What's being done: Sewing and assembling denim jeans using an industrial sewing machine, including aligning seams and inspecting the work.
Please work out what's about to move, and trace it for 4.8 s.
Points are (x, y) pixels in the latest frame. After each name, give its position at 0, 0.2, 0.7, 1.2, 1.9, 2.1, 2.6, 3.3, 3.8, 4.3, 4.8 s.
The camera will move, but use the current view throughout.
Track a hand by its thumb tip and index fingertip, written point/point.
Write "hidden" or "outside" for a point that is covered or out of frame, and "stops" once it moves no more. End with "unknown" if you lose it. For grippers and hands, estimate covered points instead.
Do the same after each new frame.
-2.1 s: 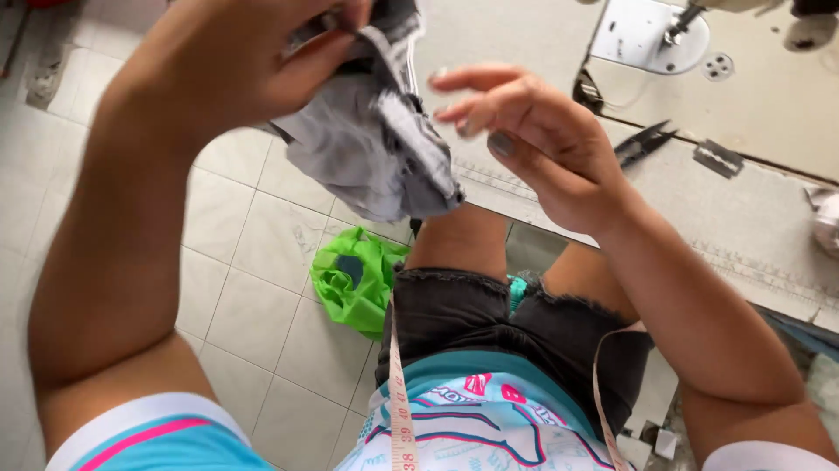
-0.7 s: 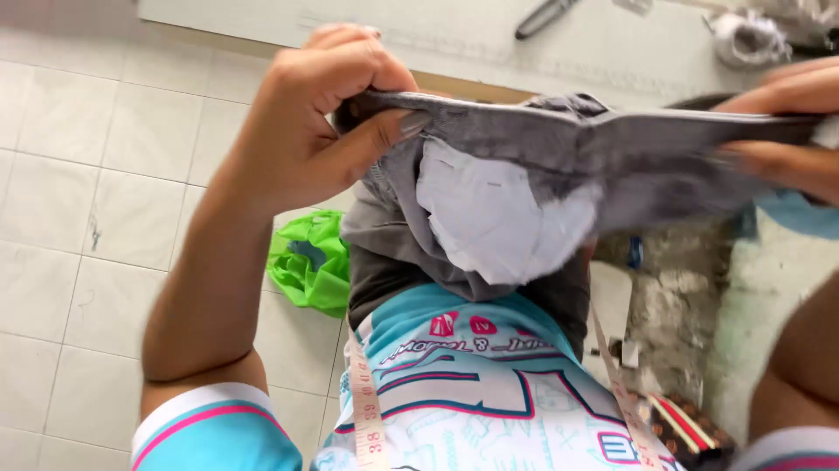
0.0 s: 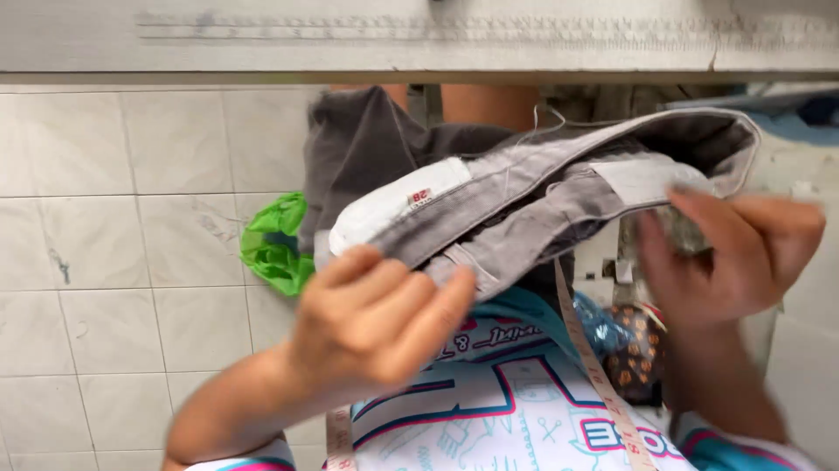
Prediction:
gray denim jeans: (505, 196) (512, 227) (503, 225) (491, 202) (485, 192) (488, 184) (482, 202) (486, 201) stops
left hand: (458, 288)/(463, 276) (538, 339)/(543, 321) (521, 320)/(510, 263) (472, 213)/(450, 128) (588, 211)/(569, 187) (609, 183)/(576, 178) (565, 151)/(540, 162) (603, 154)/(548, 154) (611, 150)/(560, 150) (625, 132)/(570, 140) (605, 136)/(562, 145)
right hand: (631, 218)/(651, 202) (657, 299)/(640, 256) (669, 258)/(603, 217) (669, 258)/(606, 213) (686, 266)/(595, 182) (665, 306)/(590, 205) (545, 287)/(565, 239) (575, 270)/(616, 231) (601, 262)/(611, 226) (620, 262)/(615, 215) (623, 271)/(617, 216)

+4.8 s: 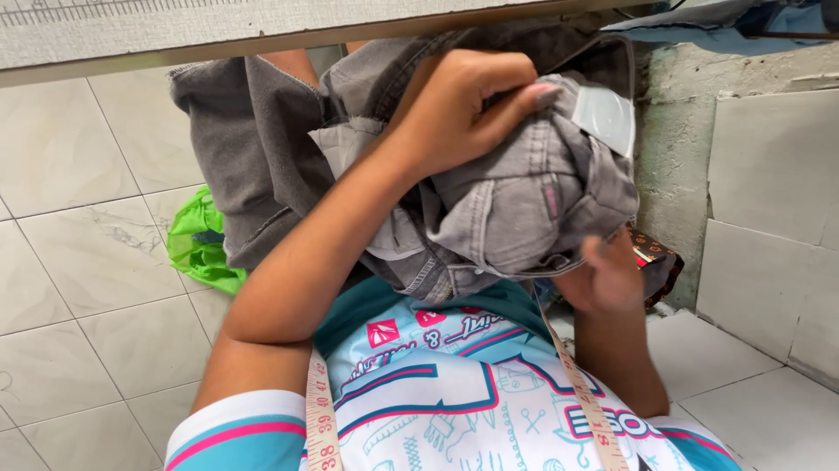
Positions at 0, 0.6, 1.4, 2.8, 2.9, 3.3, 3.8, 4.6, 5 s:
gray denim jeans: (433, 177) (423, 161) (351, 249) (794, 403) (648, 332) hidden (460, 167) (481, 150) (388, 166)
left hand: (555, 94)/(506, 110) (534, 292)/(517, 235) (45, 324)/(104, 284) (532, 424)/(501, 379) (410, 402)/(383, 384) unknown
right hand: (585, 233)/(571, 171) (594, 253)/(549, 175) (561, 141)/(548, 102) unknown

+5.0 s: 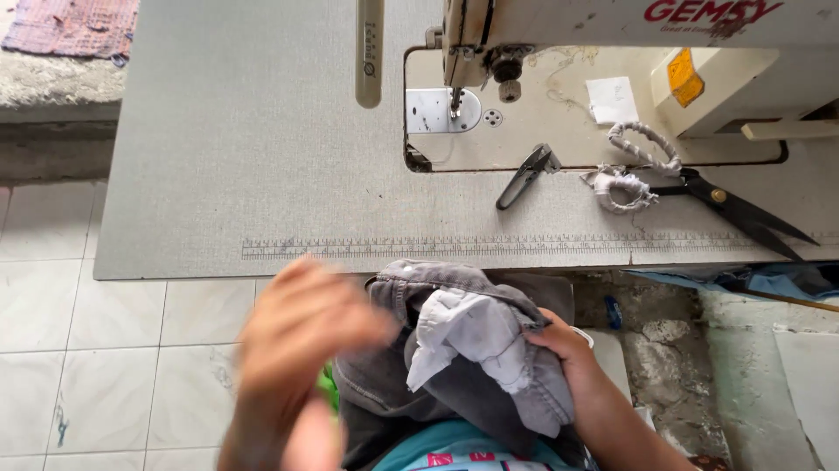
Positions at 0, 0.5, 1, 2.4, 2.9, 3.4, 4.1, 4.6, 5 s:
gray denim jeans: (459, 353) (460, 351) (491, 380) (469, 381) (505, 430) (554, 376) (549, 375) (537, 388) (541, 383)
left hand: outside/(400, 369) (538, 405)/(499, 351) (466, 363)/(477, 371) (434, 403)/(437, 397) (345, 323)/(348, 328) (431, 326)/(432, 314) (379, 319)/(385, 322) (326, 376)/(339, 378) (328, 368)/(342, 367)
right hand: (533, 335)/(514, 313) (558, 311)/(524, 302) (574, 398)/(553, 331) (559, 354)/(570, 340) unknown

